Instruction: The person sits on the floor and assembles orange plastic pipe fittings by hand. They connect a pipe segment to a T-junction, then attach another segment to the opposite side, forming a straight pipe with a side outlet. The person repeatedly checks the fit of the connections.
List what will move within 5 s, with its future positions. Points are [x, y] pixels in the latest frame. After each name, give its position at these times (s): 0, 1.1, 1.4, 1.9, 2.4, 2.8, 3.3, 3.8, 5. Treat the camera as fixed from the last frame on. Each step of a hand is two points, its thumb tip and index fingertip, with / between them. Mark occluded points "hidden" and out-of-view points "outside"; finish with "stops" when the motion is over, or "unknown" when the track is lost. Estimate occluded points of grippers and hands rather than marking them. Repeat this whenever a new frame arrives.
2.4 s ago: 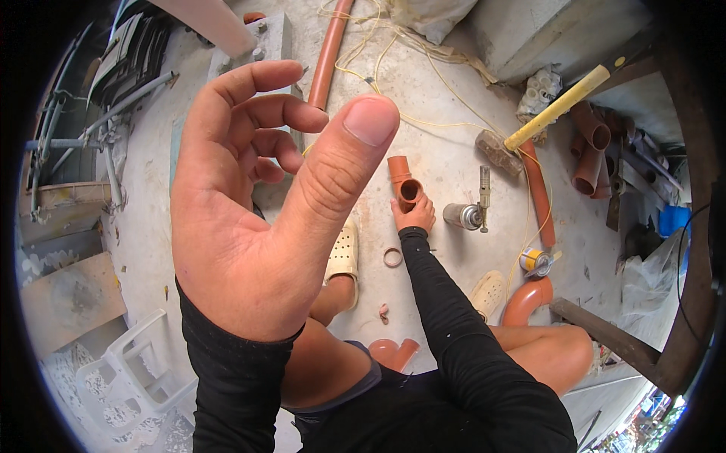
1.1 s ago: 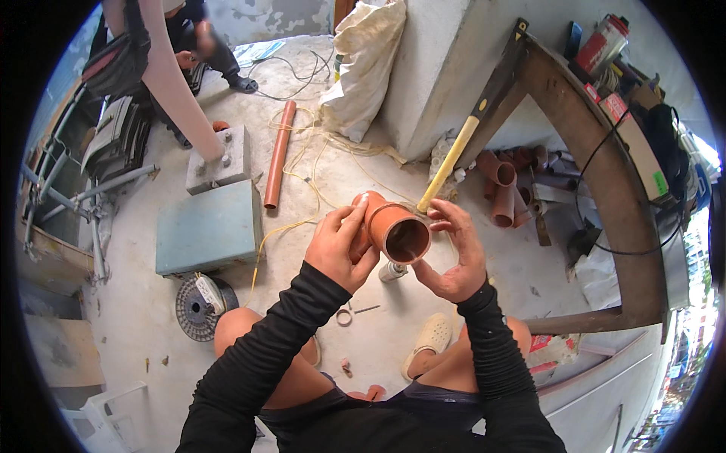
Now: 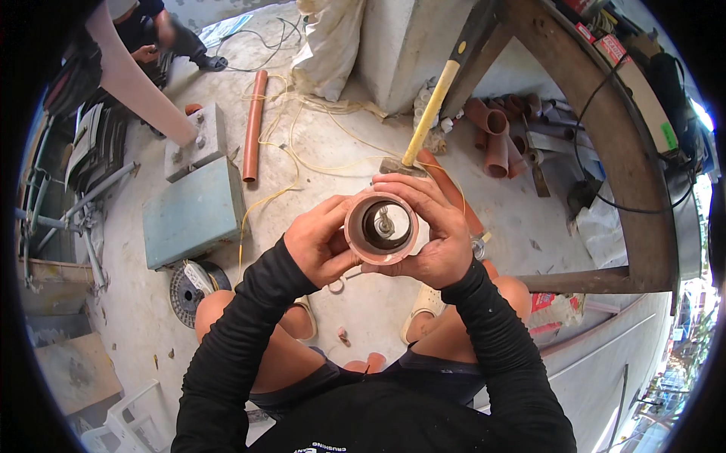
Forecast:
orange plastic T-junction fitting: [354, 230] [362, 198] [342, 190] [342, 184] [359, 174] [360, 158] [363, 180] [354, 177] [353, 158]
short orange pipe segment: [381, 228] [418, 189] [414, 193] [426, 197] [427, 172] [428, 165] [433, 180] [410, 179] [408, 158]
left hand: [370, 259]/[371, 208] [352, 208]/[344, 169] [336, 183]/[363, 200] [374, 215]/[374, 208] [392, 196]/[376, 190] [390, 191]/[370, 178] [392, 219]/[369, 181] [357, 159]/[359, 167] [365, 142]/[368, 157]
right hand: [368, 277]/[379, 186] [380, 219]/[427, 166] [379, 230]/[423, 151] [416, 213]/[435, 159] [443, 152]/[422, 157] [446, 144]/[420, 153] [442, 143]/[420, 161] [429, 161]/[413, 171] [417, 141]/[413, 144]

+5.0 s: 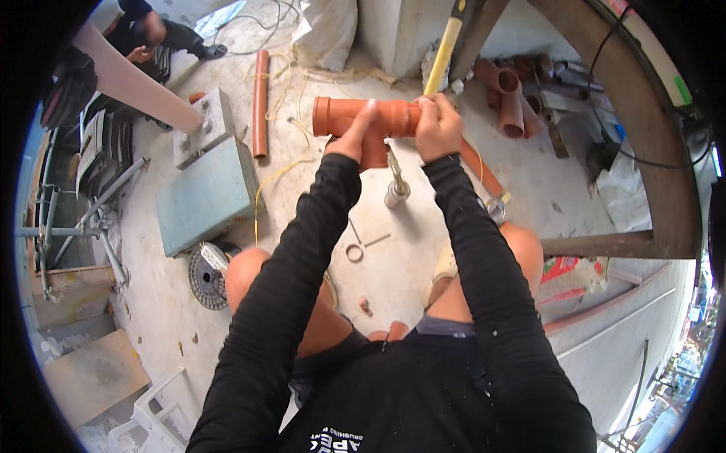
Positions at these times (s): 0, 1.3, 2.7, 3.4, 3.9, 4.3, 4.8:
orange plastic T-junction fitting: [358, 122] [343, 142] [343, 133] [339, 130] [304, 122] [313, 147] [310, 163]
short orange pipe segment: [415, 118] [408, 127] [369, 157] [315, 223] [359, 214] [376, 154] [364, 141]
left hand: [368, 105]/[374, 120] [303, 103]/[360, 97] [313, 116]/[367, 106] [283, 129]/[366, 124] [244, 117]/[339, 112] [271, 103]/[318, 88] [270, 107]/[322, 87]
right hand: [423, 99]/[419, 103] [381, 178]/[429, 78] [344, 196]/[393, 95] [330, 234]/[363, 160] [346, 241]/[411, 131] [358, 216]/[416, 117] [356, 202]/[406, 116]

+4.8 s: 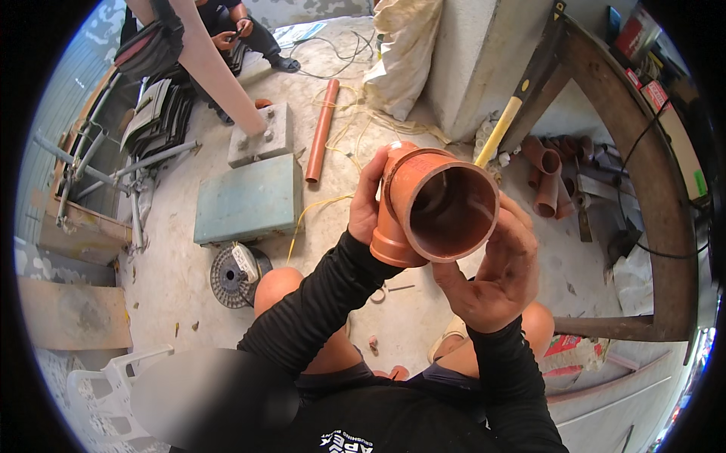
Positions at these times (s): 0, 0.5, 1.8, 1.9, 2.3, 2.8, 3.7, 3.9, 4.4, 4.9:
orange plastic T-junction fitting: [390, 210] [397, 216] [451, 214] [431, 192] [416, 173] [418, 189] [401, 202] [405, 201] [402, 200] [400, 196]
short orange pipe segment: [445, 207] [448, 195] [465, 198] [466, 199] [486, 197] [464, 213] hidden hidden hidden hidden
left hand: [368, 152]/[416, 151] [373, 152]/[430, 154] [464, 232]/[451, 185] [455, 223]/[435, 179] [423, 185]/[423, 183] [427, 194]/[421, 185] [417, 198]/[403, 188] [421, 194]/[409, 189] [419, 191]/[409, 190] [414, 187]/[404, 187]
right hand: [428, 252]/[488, 202] [431, 244]/[483, 196] [474, 177]/[451, 179] [476, 175]/[453, 181] [471, 198]/[474, 174] [444, 229]/[460, 197] [424, 219]/[443, 205] stops

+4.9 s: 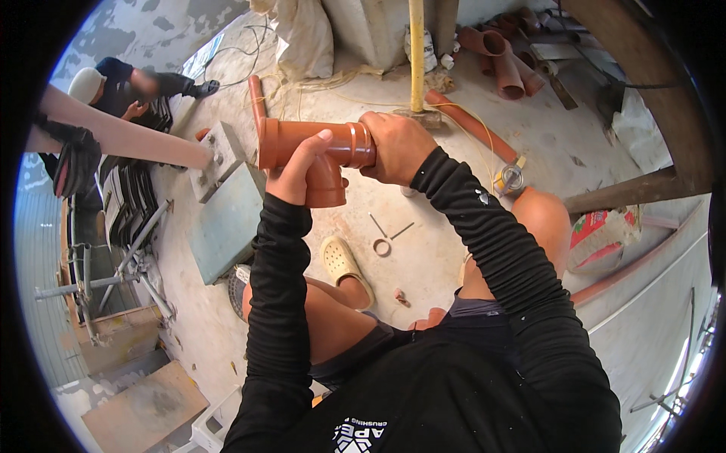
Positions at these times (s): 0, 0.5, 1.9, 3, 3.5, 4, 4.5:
orange plastic T-junction fitting: [316, 152] [210, 166] [254, 171] [256, 164] [266, 165] [273, 167] [280, 164]
short orange pipe segment: hidden [400, 118] [397, 185] [355, 132] [363, 138] [367, 140] [371, 136]
left hand: [319, 137]/[322, 140] [172, 156]/[211, 136] [225, 175]/[271, 119] [219, 155]/[284, 136] [233, 157]/[292, 134] [247, 153]/[300, 138] [258, 144]/[308, 140]
right hand: [362, 160]/[370, 134] [380, 139]/[399, 113] [470, 79]/[289, 139] [351, 181]/[346, 97] [358, 184]/[343, 103] [361, 179]/[352, 111] [359, 169]/[358, 108]

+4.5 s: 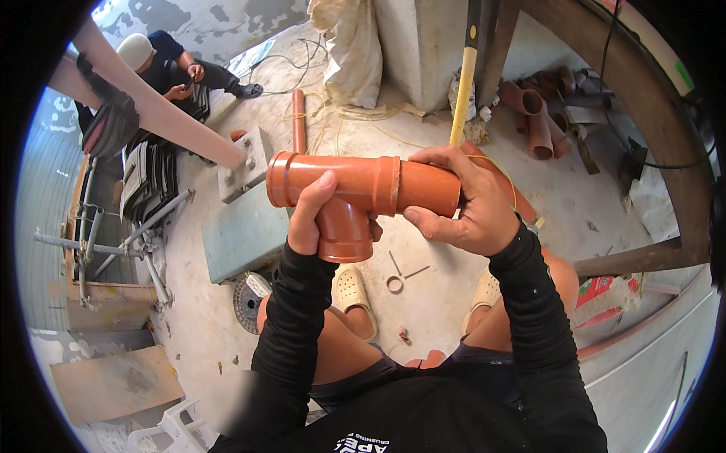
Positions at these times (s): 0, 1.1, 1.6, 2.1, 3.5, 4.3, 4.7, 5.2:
orange plastic T-junction fitting: [338, 195] [356, 205] [357, 202] [364, 185] [376, 215] [353, 209] [352, 260] [346, 224]
short orange pipe segment: [429, 189] [441, 191] [439, 185] [441, 175] [454, 195] [402, 164] [371, 225] [391, 289]
left hand: [324, 172]/[366, 177] [343, 178]/[386, 188] [350, 182]/[383, 188] [344, 159]/[383, 169] [338, 180]/[335, 191] [327, 165]/[344, 166] [331, 172]/[356, 186] [324, 183]/[353, 189]
right hand: [413, 217]/[420, 159] [445, 176]/[447, 162] [448, 162]/[443, 163] [453, 152]/[446, 155] [471, 167]/[451, 172] [462, 147]/[463, 138] [421, 204]/[419, 189] [410, 211]/[409, 196]

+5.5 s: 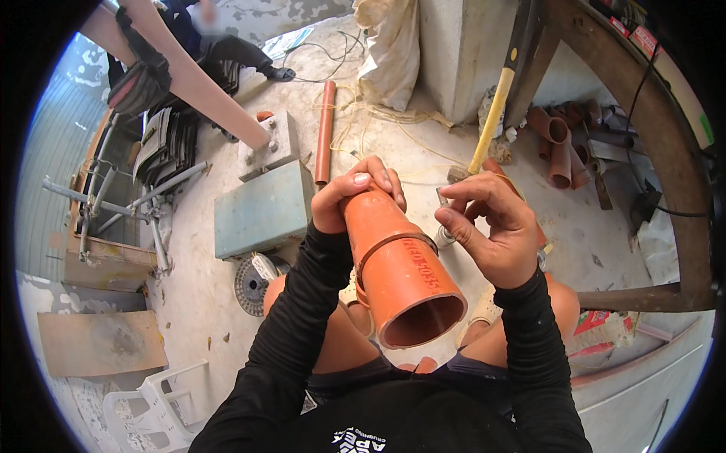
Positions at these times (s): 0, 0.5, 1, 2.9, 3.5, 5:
orange plastic T-junction fitting: [377, 224] [390, 182] [411, 188] [420, 195] [446, 137] [435, 164]
short orange pipe segment: [415, 296] [453, 145] [433, 157] [389, 210] [380, 165] [400, 195]
left hand: [355, 178]/[380, 188] [341, 154]/[359, 161] [405, 171]/[388, 177] [314, 125]/[321, 132] [406, 185]/[378, 142] [403, 185]/[390, 179]
right hand: [447, 210]/[444, 194] [482, 166]/[464, 168] [401, 219]/[429, 190] [425, 202]/[417, 215] [466, 153]/[442, 150] [438, 171]/[452, 193]

